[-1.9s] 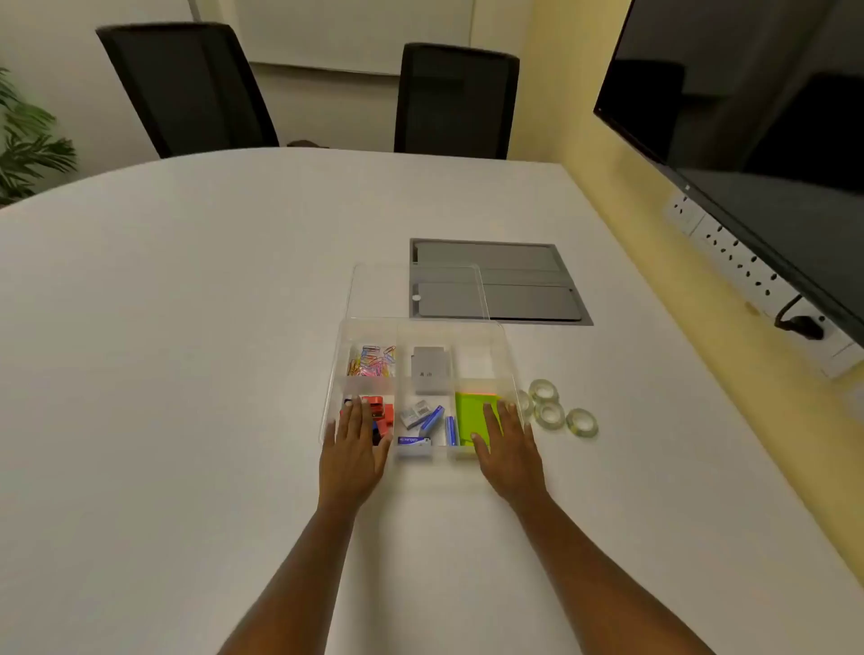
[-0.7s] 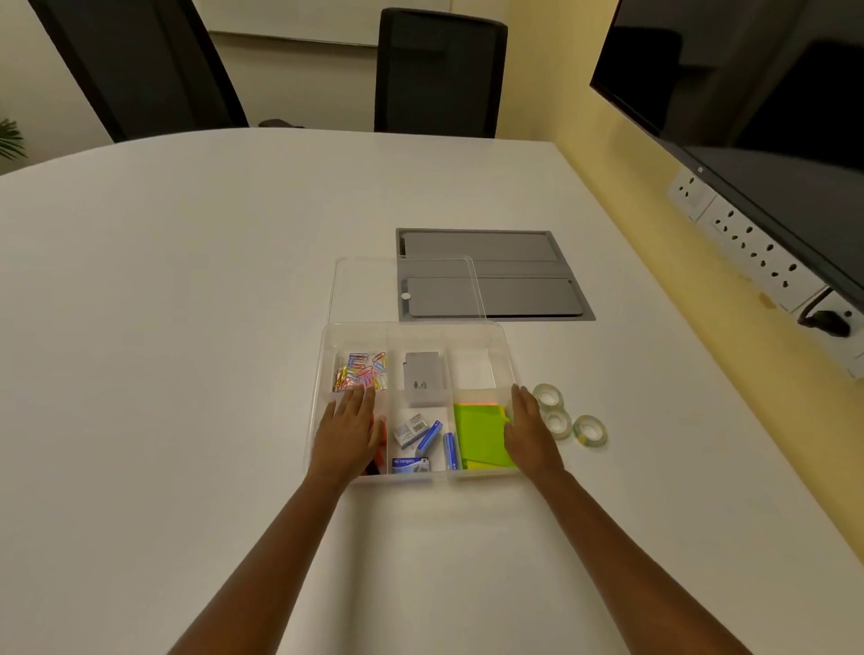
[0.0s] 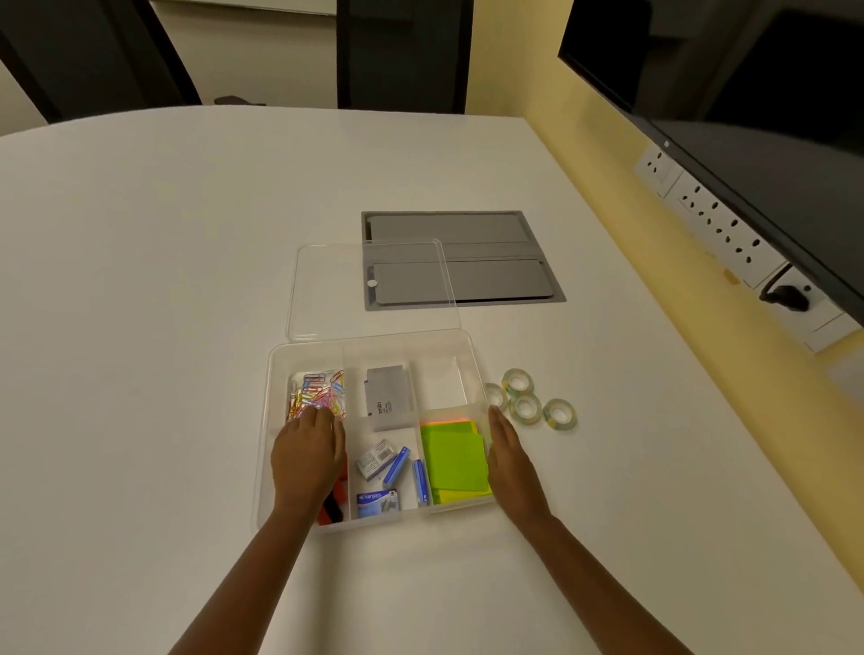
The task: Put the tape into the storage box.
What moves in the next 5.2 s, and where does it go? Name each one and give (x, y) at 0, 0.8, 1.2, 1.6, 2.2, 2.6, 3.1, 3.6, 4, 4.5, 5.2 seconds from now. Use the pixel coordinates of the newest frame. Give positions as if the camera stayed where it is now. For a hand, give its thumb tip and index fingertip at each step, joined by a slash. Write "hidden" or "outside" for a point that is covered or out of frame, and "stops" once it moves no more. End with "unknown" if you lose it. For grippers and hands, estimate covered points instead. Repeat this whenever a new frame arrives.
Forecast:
clear compartment storage box: (378, 428) (379, 435) (379, 435) (379, 435) (379, 435) (379, 435) (379, 435) (379, 435) (379, 435) (382, 462) (382, 458)
small clear tape roll: (525, 408) (471, 371) (456, 400) stops
small clear tape roll: (559, 415) (559, 415) (545, 403) (530, 390) (443, 386) (443, 386) (443, 386) (443, 386) hidden hidden hidden
small clear tape roll: (494, 397) (494, 397) (494, 397) (494, 397) (494, 397) (474, 359) (436, 402) stops
small clear tape roll: (517, 382) (517, 382) (517, 382) (517, 382) (517, 382) (517, 382) (517, 389) (475, 361) (442, 385) (442, 385) (451, 382)
left hand: (337, 435)/(325, 430) (373, 419)/(351, 395) (373, 421)/(353, 402) (373, 421)/(349, 399) (375, 415)/(348, 395) (376, 417)/(349, 397) (375, 416)/(348, 395) (373, 418)/(348, 394) (366, 417)/(346, 396) (382, 434)/(348, 414) (375, 434)/(350, 402)
right hand: (496, 444)/(493, 403) (467, 388)/(466, 378) (538, 401)/(547, 381) (514, 399)/(527, 380) (504, 413)/(494, 397) (481, 376)/(477, 363) (514, 400)/(514, 380) (461, 370)/(468, 355) (468, 392)/(455, 373) (476, 411)/(463, 394) (486, 437)/(472, 414)

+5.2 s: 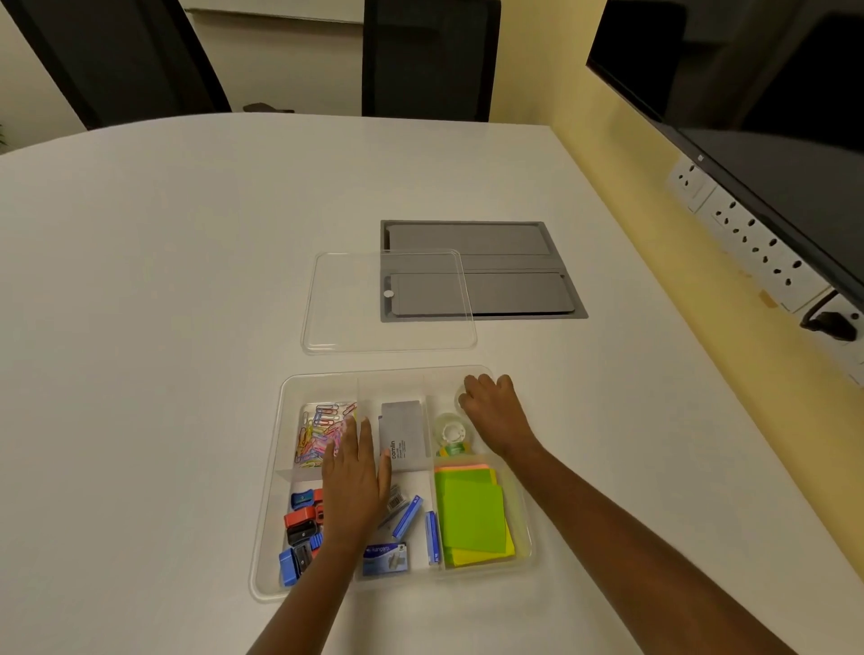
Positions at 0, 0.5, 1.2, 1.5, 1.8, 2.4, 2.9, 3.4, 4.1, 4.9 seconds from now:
small clear tape roll: (452, 448) (452, 448) (452, 448) (453, 453) (457, 454) (467, 444) (470, 445) (470, 439) stops
left hand: (384, 452)/(361, 417) (384, 452)/(364, 421) (383, 453)/(365, 424) (384, 453)/(366, 425) (383, 453)/(367, 426) (382, 451)/(366, 427) (382, 452)/(367, 428) (383, 450)/(367, 430) (371, 450)/(340, 411) (291, 447)/(284, 425)
right hand: (499, 459)/(485, 435) (463, 423)/(464, 418) (476, 412)/(465, 405) (457, 443)/(461, 439) (464, 443)/(458, 439) (492, 425)/(478, 433) (480, 435)/(463, 434) (459, 431)/(451, 409) (499, 421)/(503, 396) (497, 421)/(501, 406)

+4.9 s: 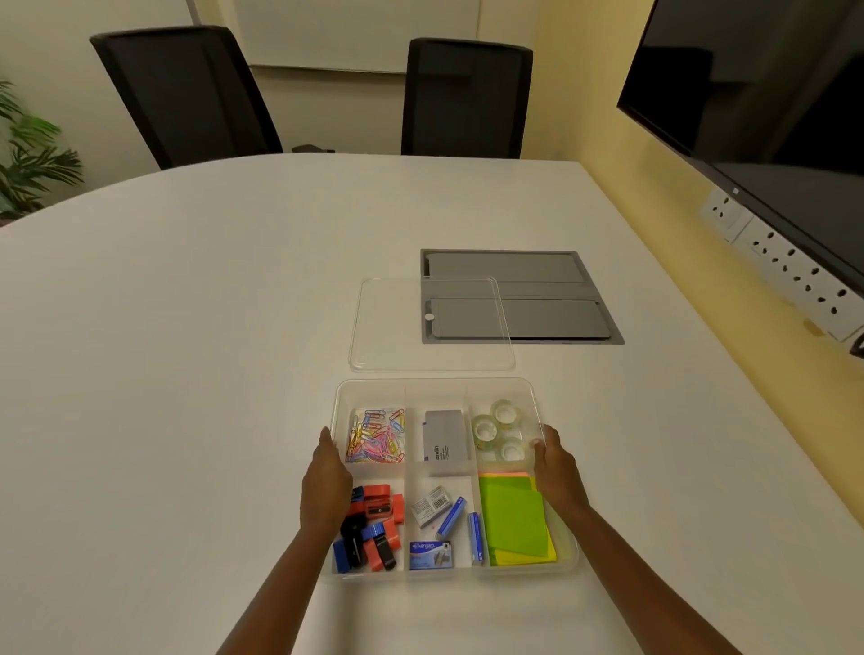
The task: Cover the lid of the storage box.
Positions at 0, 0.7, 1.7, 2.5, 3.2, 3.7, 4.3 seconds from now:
clear plastic lid: (431, 323) (429, 316) (436, 289) (433, 295) (429, 336) (431, 416) (440, 451)
left hand: (343, 457)/(336, 436) (342, 360)/(346, 353) (322, 278)/(330, 276) (297, 298)/(299, 291) (304, 352)/(296, 341) (315, 436)/(309, 423) (328, 457)/(320, 446)
right hand: (539, 440)/(542, 427) (516, 364)/(505, 359) (537, 280)/(535, 279) (575, 257)/(619, 219) (563, 392)/(554, 381) (540, 474)/(539, 471) (553, 498)/(561, 482)

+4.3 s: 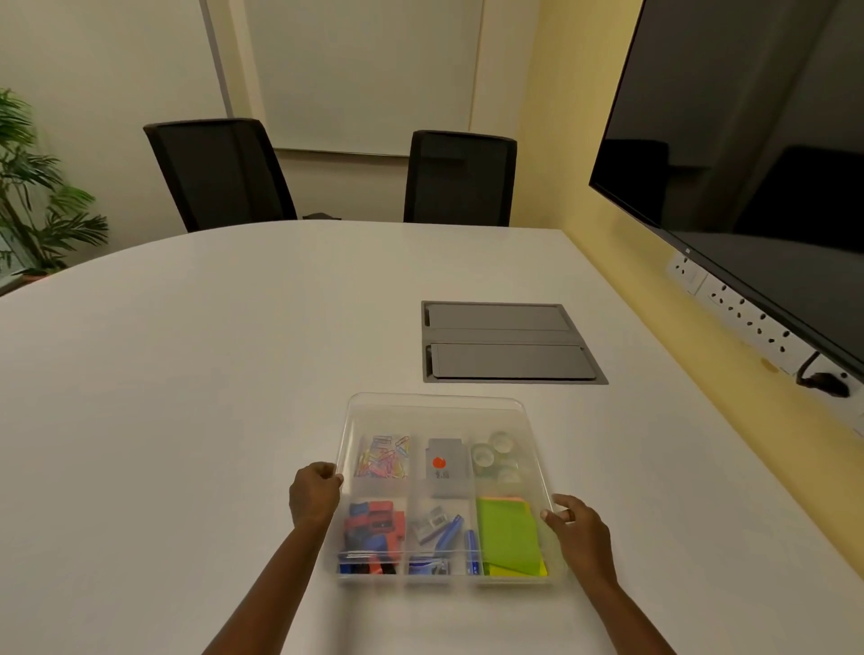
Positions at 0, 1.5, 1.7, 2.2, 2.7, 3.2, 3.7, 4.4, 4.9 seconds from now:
clear plastic lid: (441, 470) (449, 440) stops
left hand: (338, 478)/(331, 470) (346, 477)/(355, 481) (347, 479)/(350, 488) (349, 481)/(347, 486) (349, 459)/(341, 457) (359, 401)/(353, 401) (362, 398)/(359, 404) (373, 372)/(376, 387) (374, 388)/(363, 378)
right hand: (546, 516)/(554, 503) (549, 504)/(546, 506) (549, 504)/(549, 510) (549, 506)/(549, 510) (541, 467)/(544, 459) (525, 380)/(525, 400) (515, 378)/(513, 395) (517, 377)/(514, 396) (526, 401)/(539, 390)

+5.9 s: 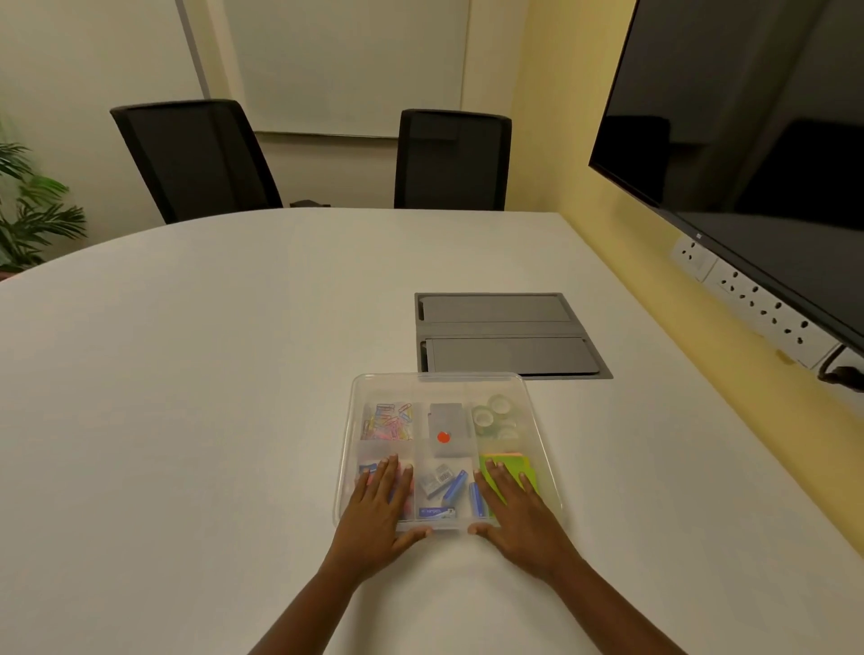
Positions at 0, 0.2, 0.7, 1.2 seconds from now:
clear compartment storage box: (447, 455) (445, 442) (443, 430) (443, 429)
clear plastic lid: (445, 446) (444, 432) (443, 421) (443, 421)
left hand: (431, 514)/(398, 499) (435, 511)/(408, 444) (430, 493)/(407, 432) (437, 456)/(408, 420)
right hand: (468, 521)/(476, 466) (469, 501)/(478, 452) (463, 483)/(474, 439) (462, 458)/(477, 424)

